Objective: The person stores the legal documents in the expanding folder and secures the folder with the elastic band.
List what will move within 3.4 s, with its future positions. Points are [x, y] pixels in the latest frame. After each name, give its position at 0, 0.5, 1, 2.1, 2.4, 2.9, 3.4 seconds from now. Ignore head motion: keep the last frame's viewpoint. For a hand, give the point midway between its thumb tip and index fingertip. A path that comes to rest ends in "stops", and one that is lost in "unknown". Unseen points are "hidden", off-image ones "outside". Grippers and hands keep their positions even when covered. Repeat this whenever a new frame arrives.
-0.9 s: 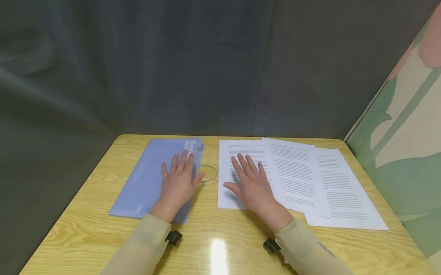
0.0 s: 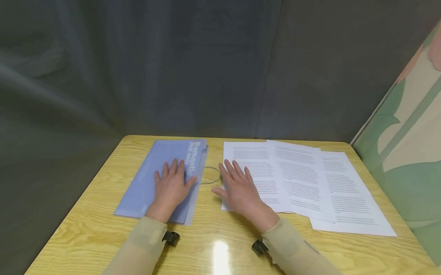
left hand: [193, 169] [194, 172] [195, 174] [194, 174] [193, 174] [191, 170] [184, 168]

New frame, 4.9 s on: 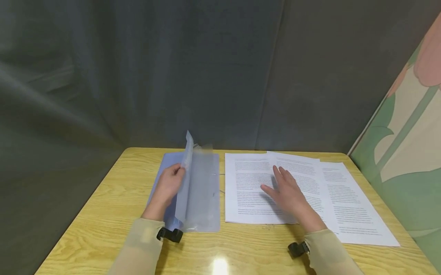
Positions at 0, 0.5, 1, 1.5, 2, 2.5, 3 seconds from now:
printed white document: [256, 187] [256, 187] [256, 187] [256, 188] [256, 188] [256, 186] [257, 171]
right hand: [273, 176] [278, 178] [279, 182] [280, 182] [284, 177] [280, 171] [284, 161]

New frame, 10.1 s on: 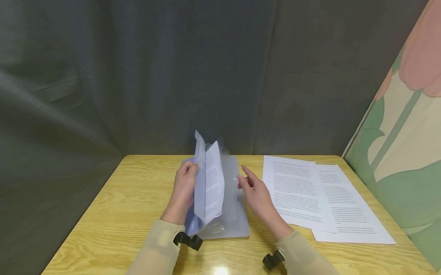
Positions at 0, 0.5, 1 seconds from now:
right hand: [246, 171] [269, 172] [294, 175]

